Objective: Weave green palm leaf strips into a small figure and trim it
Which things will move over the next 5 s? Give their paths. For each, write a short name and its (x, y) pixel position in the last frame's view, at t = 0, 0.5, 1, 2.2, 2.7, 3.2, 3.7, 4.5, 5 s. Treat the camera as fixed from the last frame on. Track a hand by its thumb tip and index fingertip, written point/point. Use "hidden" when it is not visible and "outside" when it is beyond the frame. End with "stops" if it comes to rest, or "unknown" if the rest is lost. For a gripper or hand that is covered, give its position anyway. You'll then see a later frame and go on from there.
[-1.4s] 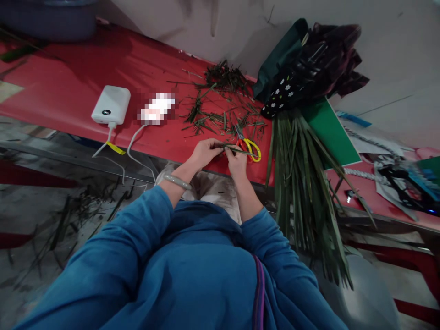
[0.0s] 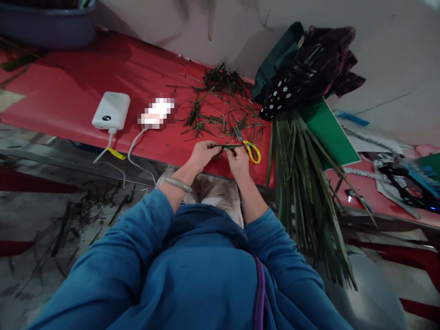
yellow and red handled scissors: (249, 148) (245, 145) (250, 159) (239, 166) (240, 148) (247, 152) stops
folded green palm leaf strip: (225, 146) (217, 138) (215, 136) (212, 145) (213, 144) (217, 143) stops
left hand: (222, 149)/(221, 149) (215, 141)/(214, 142) (211, 139)/(211, 140) (217, 142)/(217, 143) stops
right hand: (227, 148)/(225, 148) (245, 151)/(248, 145) (241, 167)/(245, 151) (231, 172)/(231, 161) (240, 150)/(240, 144) (219, 144)/(217, 143) (219, 147)/(218, 147) stops

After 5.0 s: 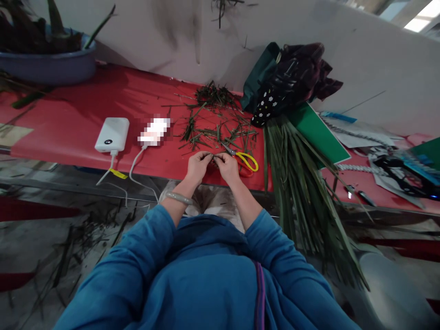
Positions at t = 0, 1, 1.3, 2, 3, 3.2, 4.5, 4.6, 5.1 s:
folded green palm leaf strip: (212, 156) (221, 155) (222, 154) hidden hidden hidden hidden hidden hidden
woven palm leaf figure: (189, 128) (192, 123) (204, 119) (230, 159) (217, 164) stops
left hand: (212, 155)/(213, 155) (196, 129)/(192, 128) (208, 119)/(207, 120) (225, 174)/(224, 175) (222, 160)/(221, 160) (221, 161)/(220, 160) (221, 163)/(218, 163) (220, 163)/(217, 161) (220, 164)/(218, 158)
right hand: (215, 158)/(212, 158) (217, 159)/(215, 159) (219, 158)/(217, 158) (233, 155)/(231, 154) (225, 158)/(223, 157) (224, 158)/(223, 157) (223, 162)/(221, 164) stops

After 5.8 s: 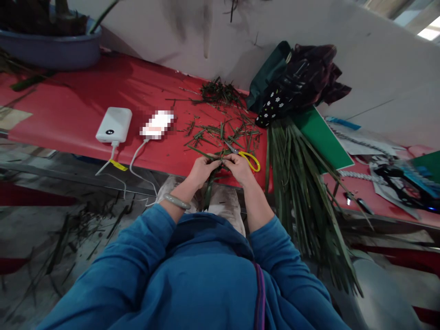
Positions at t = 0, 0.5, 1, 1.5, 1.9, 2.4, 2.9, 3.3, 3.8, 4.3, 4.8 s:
woven palm leaf figure: (218, 163) (217, 165) (210, 165) (209, 166) (208, 167) (210, 168) (208, 166) (207, 164) (208, 165) (214, 166) (218, 169)
left hand: (223, 162)/(221, 159) (222, 162)/(221, 161) (213, 153)/(210, 154) (212, 152)/(209, 153) (213, 153)/(209, 153) (213, 153)/(210, 155) (210, 152)/(207, 153) (207, 149)/(206, 148) (209, 149)/(206, 150) (216, 156)/(212, 157) (221, 159)/(218, 159)
right hand: (222, 161)/(221, 161) (222, 161)/(221, 162) (241, 166)/(237, 164) (214, 193)/(212, 194) (210, 192)/(209, 193) (216, 201)/(214, 203) (217, 213)/(215, 214) (218, 211)/(216, 211) (214, 207)/(213, 204) (216, 198)/(214, 194) (213, 202)/(212, 198)

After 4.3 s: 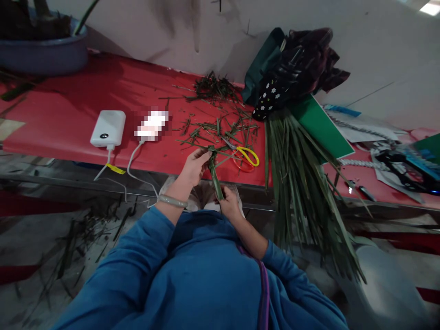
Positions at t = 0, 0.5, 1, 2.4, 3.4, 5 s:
woven palm leaf figure: (212, 163) (216, 167) (211, 159) (231, 157) (226, 156) (219, 143)
left hand: (213, 153)/(210, 154) (218, 156)/(215, 156) (213, 148)/(209, 150) (223, 175)/(226, 169) (222, 160)/(224, 162) (211, 145)/(213, 144)
right hand: (216, 195)/(214, 192) (214, 199)/(213, 196) (215, 195)/(213, 191) (229, 168)/(228, 167) (223, 172)/(225, 167) (218, 134)/(214, 138)

